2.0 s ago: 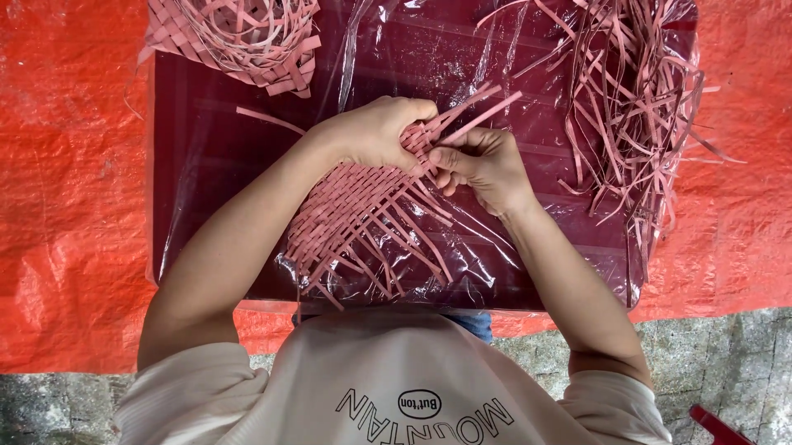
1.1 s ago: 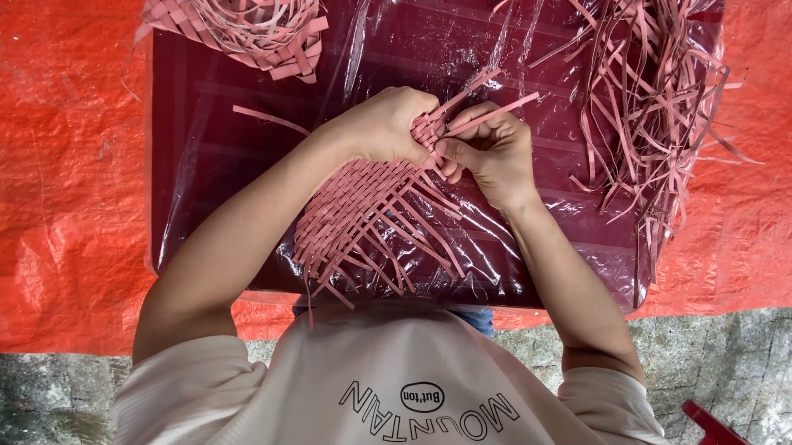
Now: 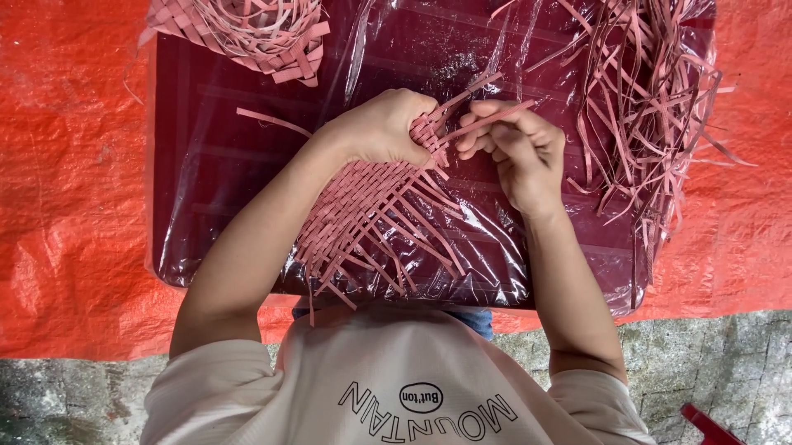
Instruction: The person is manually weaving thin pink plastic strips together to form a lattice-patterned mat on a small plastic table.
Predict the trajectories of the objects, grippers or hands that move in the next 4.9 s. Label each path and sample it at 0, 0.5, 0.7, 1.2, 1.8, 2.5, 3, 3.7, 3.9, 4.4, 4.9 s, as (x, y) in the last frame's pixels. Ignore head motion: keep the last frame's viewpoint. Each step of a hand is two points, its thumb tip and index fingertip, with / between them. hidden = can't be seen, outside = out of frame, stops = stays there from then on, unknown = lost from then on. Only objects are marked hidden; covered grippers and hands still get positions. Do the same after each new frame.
left hand: (428, 161)/(439, 127) (430, 167)/(442, 137) (430, 165)/(441, 139) (420, 157)/(441, 137) (411, 153)/(437, 137) (408, 150)/(432, 139) (418, 148)/(436, 142) (419, 148)/(434, 140) (421, 149)/(439, 140) (420, 152)/(437, 149) (417, 150)/(428, 146)
right hand: (494, 125)/(475, 108) (449, 149)/(446, 163) (439, 148)/(450, 154) (441, 145)/(456, 149) (438, 142)/(448, 149) (443, 153)/(456, 157) (437, 158)/(440, 164) (437, 156)/(440, 161) (431, 155)/(439, 161) (429, 152)/(440, 158) (428, 152)/(439, 150)

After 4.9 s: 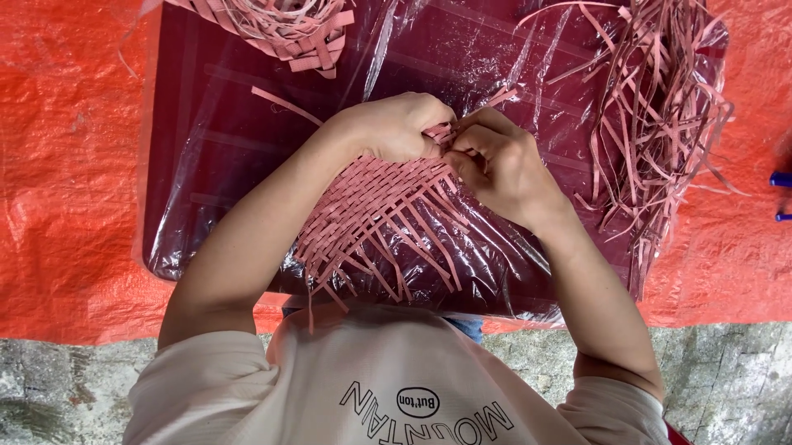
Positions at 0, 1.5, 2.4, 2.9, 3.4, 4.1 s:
left hand: (435, 156)/(445, 153) (431, 155)/(448, 133) (430, 156)/(449, 134) (431, 151)/(452, 127) stops
right hand: (448, 160)/(460, 159) (460, 151)/(468, 160) (449, 153)/(462, 165) (460, 146)/(466, 153) (453, 140)/(464, 147) (464, 137)/(469, 139)

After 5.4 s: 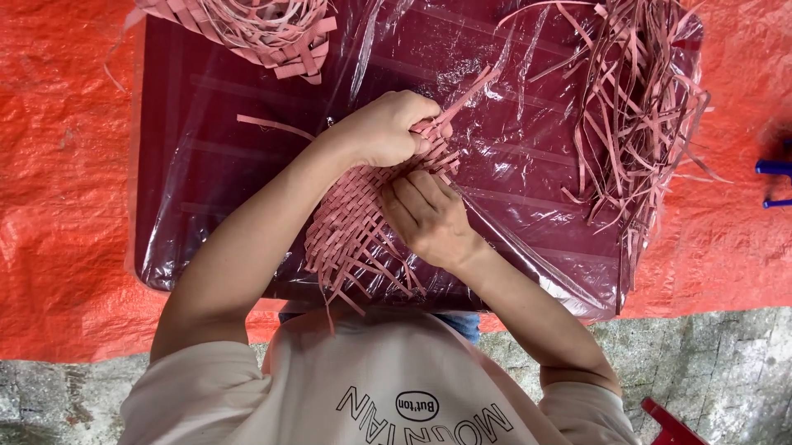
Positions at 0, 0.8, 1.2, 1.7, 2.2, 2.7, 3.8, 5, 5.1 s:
left hand: (423, 150)/(435, 132) (430, 164)/(439, 134) (435, 165)/(440, 135) (425, 153)/(431, 137) (432, 162)/(433, 137) (440, 138)/(439, 130) (432, 143)/(438, 136) stops
right hand: (381, 199)/(386, 197) (452, 165)/(468, 135) (447, 154)/(467, 138) (385, 195)/(382, 193) (466, 121)/(472, 102) (472, 114)/(482, 109) (426, 158)/(448, 149) (424, 152)/(438, 152) (427, 155)/(441, 153)

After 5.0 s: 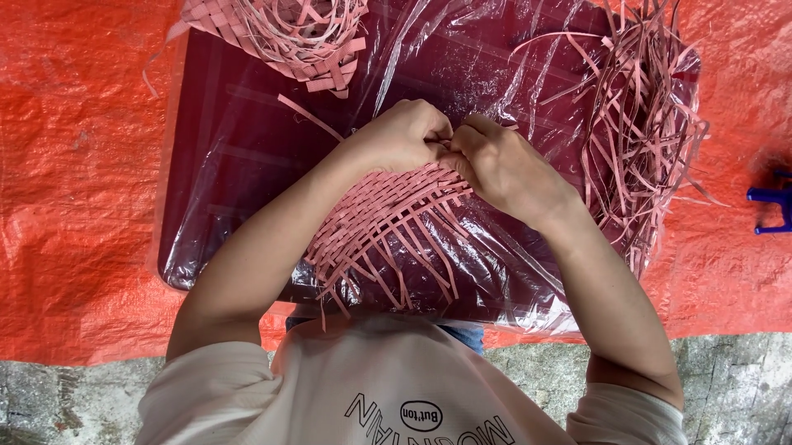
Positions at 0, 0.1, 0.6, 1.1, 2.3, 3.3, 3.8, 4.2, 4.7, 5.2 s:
left hand: (449, 161)/(453, 159) (448, 161)/(452, 159) (436, 158)/(448, 166) (435, 157)/(447, 158) (441, 161)/(445, 160) (447, 161)/(454, 146) stops
right hand: (443, 165)/(455, 165) (445, 168)/(458, 167) (443, 162)/(460, 167) (438, 168)/(455, 167) (448, 167)/(453, 164) (451, 158)/(448, 163) (417, 178)/(421, 182) (406, 192)/(407, 198) (483, 141)/(490, 127) (509, 145)/(488, 133)

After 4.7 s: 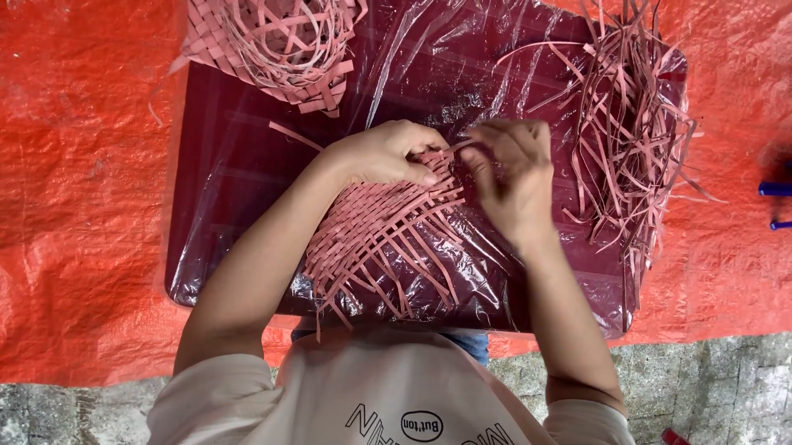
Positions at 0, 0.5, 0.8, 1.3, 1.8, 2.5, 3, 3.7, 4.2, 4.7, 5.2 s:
partly woven pink lattice mat: (376, 220) (373, 223) (373, 223) (372, 218) (374, 216) (377, 218) (380, 219) (384, 211) stops
left hand: (432, 185)/(444, 157) (429, 184)/(446, 158) (428, 182)/(442, 157) (434, 172)/(440, 160) (431, 161)/(442, 163) (407, 171)/(436, 145) (409, 171)/(436, 141) (421, 172)/(430, 157) (426, 173)/(432, 155) stops
right hand: (464, 151)/(471, 137) (487, 153)/(469, 143) (479, 145)/(452, 145) (435, 163)/(441, 172) (442, 175)/(448, 169) (434, 169)/(439, 168) (435, 164)/(443, 164) (443, 162)/(452, 161) (446, 153)/(453, 157) (453, 156)/(460, 162) (451, 161)/(459, 164)

